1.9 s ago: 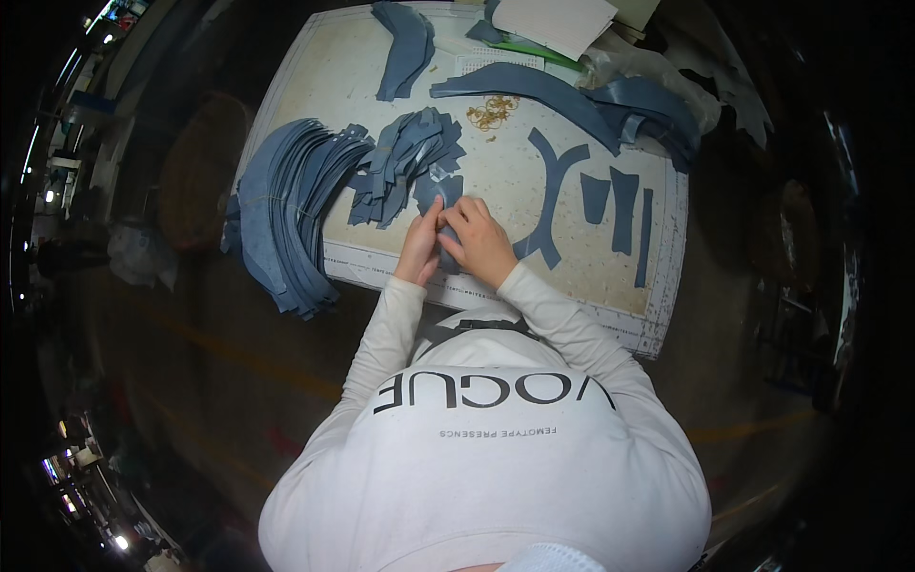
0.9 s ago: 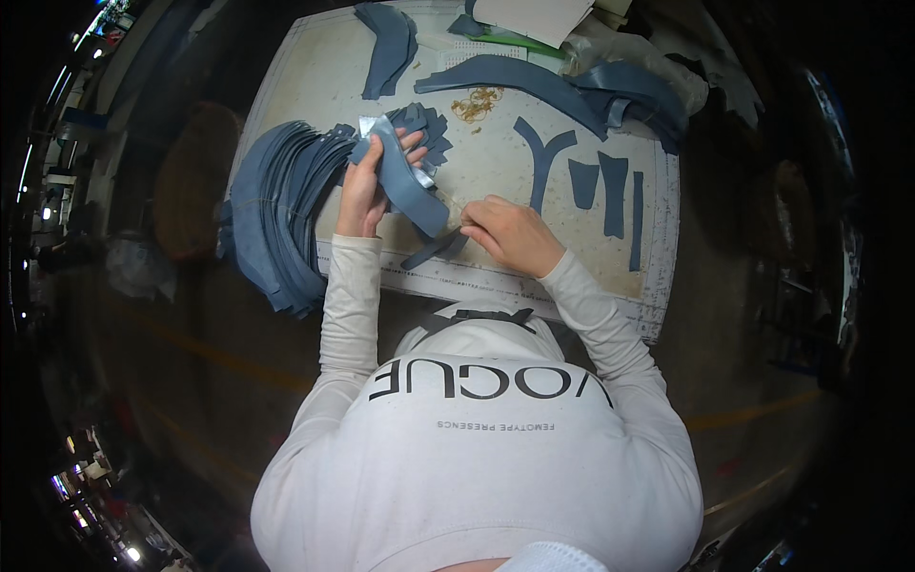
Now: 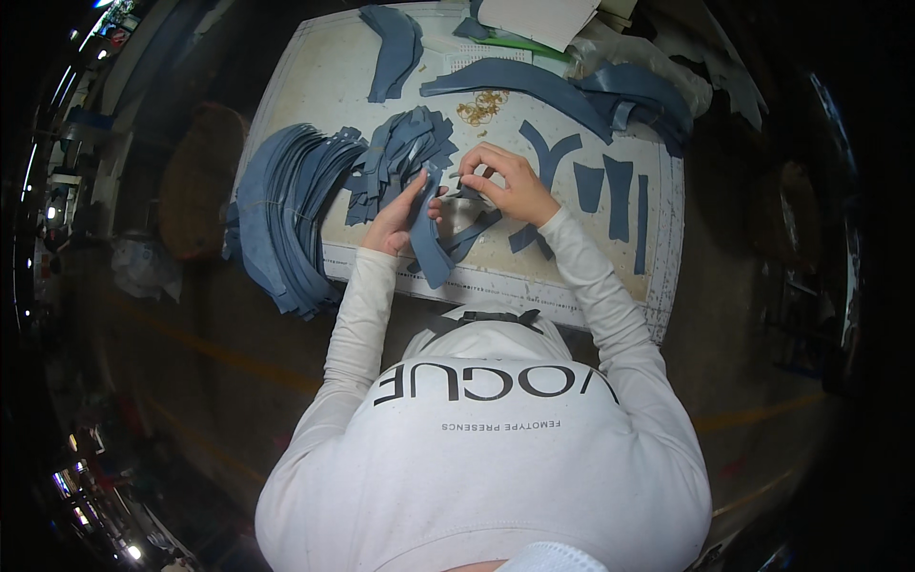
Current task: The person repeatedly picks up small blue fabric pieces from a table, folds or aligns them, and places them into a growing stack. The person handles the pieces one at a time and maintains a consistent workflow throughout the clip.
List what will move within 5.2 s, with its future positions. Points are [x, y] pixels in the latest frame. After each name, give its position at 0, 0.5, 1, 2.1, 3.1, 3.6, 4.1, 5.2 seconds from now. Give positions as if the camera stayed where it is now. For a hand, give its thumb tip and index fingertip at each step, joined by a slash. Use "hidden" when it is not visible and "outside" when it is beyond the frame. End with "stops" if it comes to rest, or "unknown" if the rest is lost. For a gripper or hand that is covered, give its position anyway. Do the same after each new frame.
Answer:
long tapered blue fabric piece: hidden hidden hidden [493, 190] [458, 189] [427, 231] [431, 233] [616, 194]
long tapered blue fabric piece: [425, 236] [419, 183] [322, 173] [446, 241] [439, 216] [431, 245] [434, 236] [614, 197]
yellow rubber band: [453, 189] [439, 214] [495, 186] hidden [478, 140] stops
left hand: [427, 173]/[444, 188] [418, 159]/[419, 162] [305, 135]/[307, 136] [438, 229]/[423, 227] [437, 240]/[422, 243] [419, 251]/[421, 257] [427, 245]/[430, 246] [421, 224]/[423, 223]
right hand: [467, 183]/[470, 175] [449, 231]/[455, 219] [493, 195]/[493, 186] [502, 208]/[497, 193] [472, 161]/[477, 155] [434, 196]/[434, 188] [453, 191]/[458, 183] [623, 207]/[627, 195]

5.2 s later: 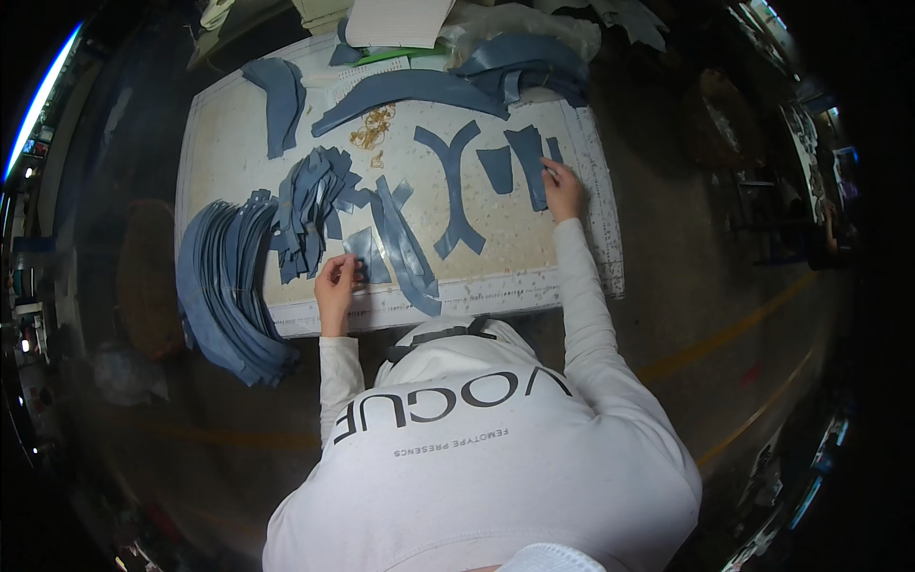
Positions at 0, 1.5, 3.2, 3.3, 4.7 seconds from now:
short tapered blue fabric piece: [366, 255] [359, 248] [497, 170] stops
narrow straight blue fabric strip: [405, 236] [405, 236] [407, 246] [407, 246] [520, 141]
left hand: [350, 260]/[353, 258] [325, 252]/[356, 239] [402, 212]/[380, 209] [400, 208]/[379, 206] [505, 154]/[520, 167]
right hand: [542, 174]/[542, 161] [370, 239]/[366, 225] [437, 278]/[429, 269] [437, 285]/[428, 277] [530, 126]/[532, 125]

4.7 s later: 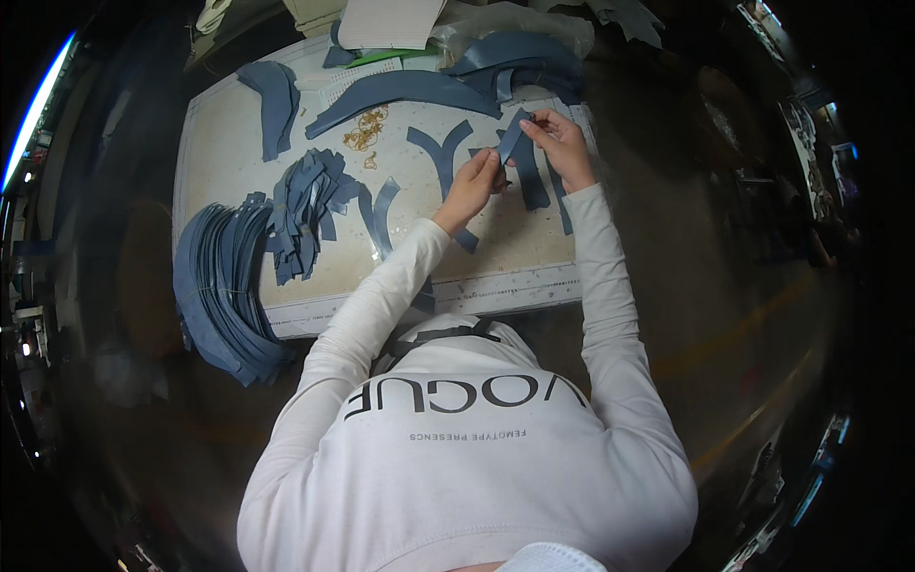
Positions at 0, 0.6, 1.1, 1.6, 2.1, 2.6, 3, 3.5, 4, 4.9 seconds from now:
curved blue fabric strip: [382, 236] [382, 236] [382, 236] [382, 236] [382, 236] [382, 236] [382, 236] [388, 261] [443, 181] [445, 195]
curved blue fabric strip: [369, 214] [369, 214] [369, 214] [372, 219] [355, 214] [381, 221] [388, 242] [391, 251] [433, 178] [441, 188]
narrow straight blue fabric strip: [510, 140] [557, 186] [537, 138] [557, 185] stops
left hand: [496, 153]/[512, 166] [566, 243]/[570, 250] [341, 199]/[341, 198] [371, 212]/[356, 212] [335, 229]/[335, 231] [373, 186]/[356, 162] [383, 222]/[354, 210] [393, 235]/[382, 231] [424, 142]/[406, 129] [420, 188]/[412, 170]
right hand: [522, 125]/[524, 123] [545, 144]/[553, 131] [531, 145]/[536, 124] [371, 203]/[353, 187] [389, 206]/[395, 197] [390, 279]/[387, 272] [399, 288]/[396, 285] [407, 255]/[412, 244] [442, 218]/[441, 205] [463, 197]/[465, 174]

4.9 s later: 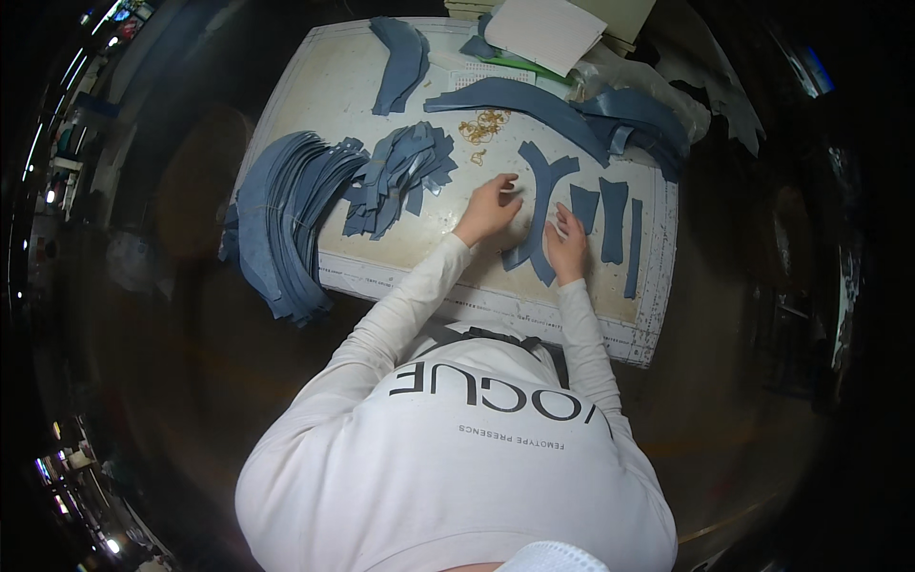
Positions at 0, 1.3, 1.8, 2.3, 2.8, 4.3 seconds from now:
long tapered blue fabric piece: hidden [450, 233] [393, 180] [438, 232] [444, 249] [449, 248]
narrow straight blue fabric strip: hidden hidden hidden [450, 212] [427, 206] [420, 210]
left hand: [515, 201]/[513, 181] [444, 200]/[462, 209] [381, 136]/[398, 139] [432, 178]/[440, 186] [424, 245]/[413, 237] [435, 230]/[455, 223]
right hand: [548, 224]/[558, 204] [456, 252]/[463, 239] [468, 279]/[478, 273] [464, 235]/[463, 222] [452, 258]/[447, 228] [481, 198]/[479, 193]

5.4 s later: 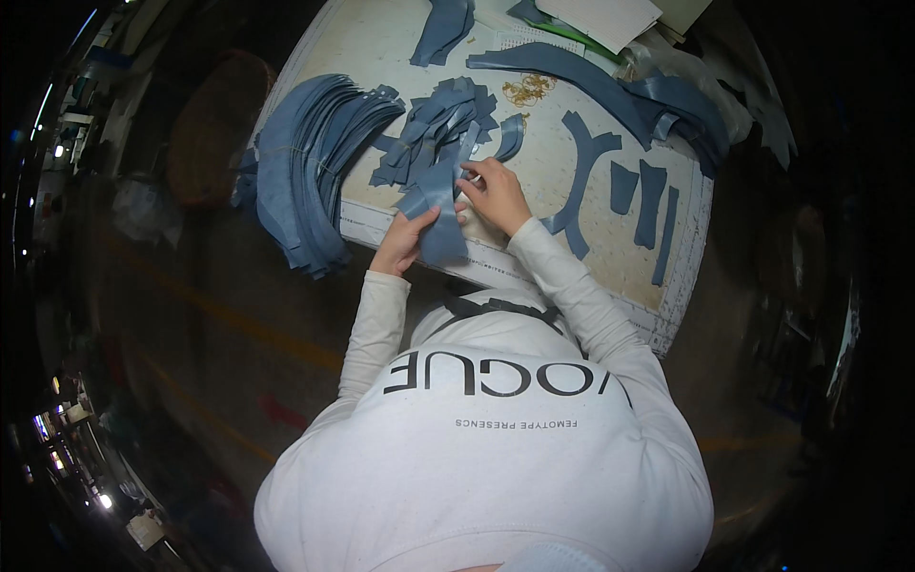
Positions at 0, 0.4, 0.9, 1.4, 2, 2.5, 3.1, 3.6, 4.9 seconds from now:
long tapered blue fabric piece: [442, 226] [423, 213] [425, 211] [510, 213] [518, 226] [523, 218] [523, 203] [557, 202] [654, 194]
long tapered blue fabric piece: [420, 200] [391, 185] [394, 191] [471, 185] [480, 194] [479, 195] [473, 183] [490, 201] [646, 197]
short tapered blue fabric piece: hidden [472, 158] [490, 181] [528, 195] [535, 209] [624, 185] stops
left hand: [435, 204]/[447, 196] [416, 193]/[422, 185] [415, 188]/[425, 180] [503, 197]/[498, 178] [512, 212]/[510, 191] [507, 208]/[513, 191] [508, 206]/[508, 179] [492, 183]/[505, 181] [417, 171]/[422, 165]
right hand: [461, 189]/[469, 170] [458, 184]/[463, 164] [484, 176]/[486, 149] [535, 189]/[541, 174] [536, 205]/[537, 189] [628, 186]/[635, 181] [602, 184]/[628, 168] [547, 198]/[550, 186] [639, 214]/[658, 201]

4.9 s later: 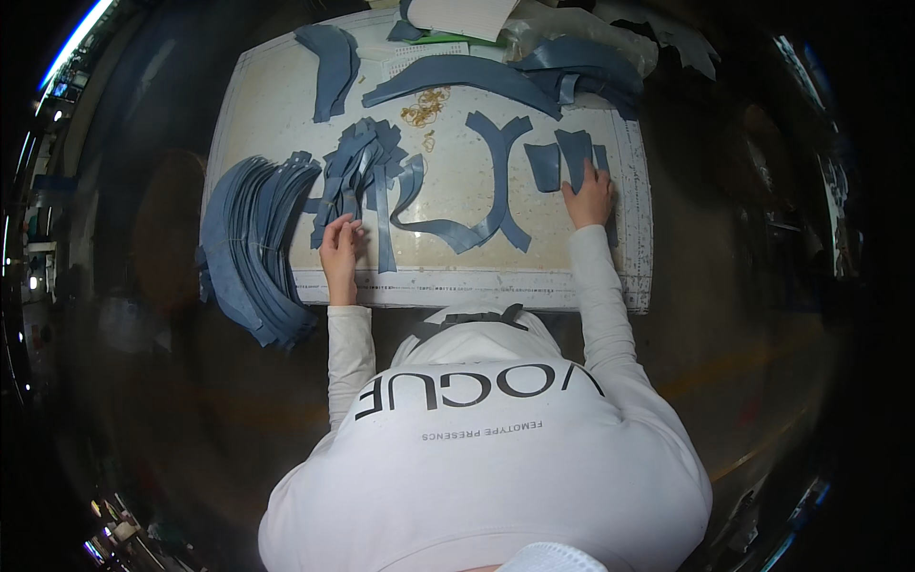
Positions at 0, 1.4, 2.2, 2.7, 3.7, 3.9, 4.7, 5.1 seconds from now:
curved blue fabric strip: [417, 225] [472, 221] [478, 213] [454, 188] [472, 223] [489, 204] [500, 183] [502, 169]
curved blue fabric strip: [422, 227] [465, 223] [457, 226] [457, 226] [468, 228] [485, 201] [496, 178] [499, 166]
left hand: [348, 222]/[352, 214] [385, 232]/[380, 231] [451, 203]/[444, 168] [419, 171]/[417, 164] [458, 213]/[473, 216] [463, 176]/[467, 182] [489, 166]/[488, 160] [397, 185]/[395, 181]
right hand: [575, 183]/[589, 163] [539, 235]/[542, 222] [516, 211]/[517, 197] [501, 201]/[499, 195] [488, 223]/[489, 217] [506, 227]/[500, 214] [506, 183]/[513, 167] [475, 208]/[474, 186]

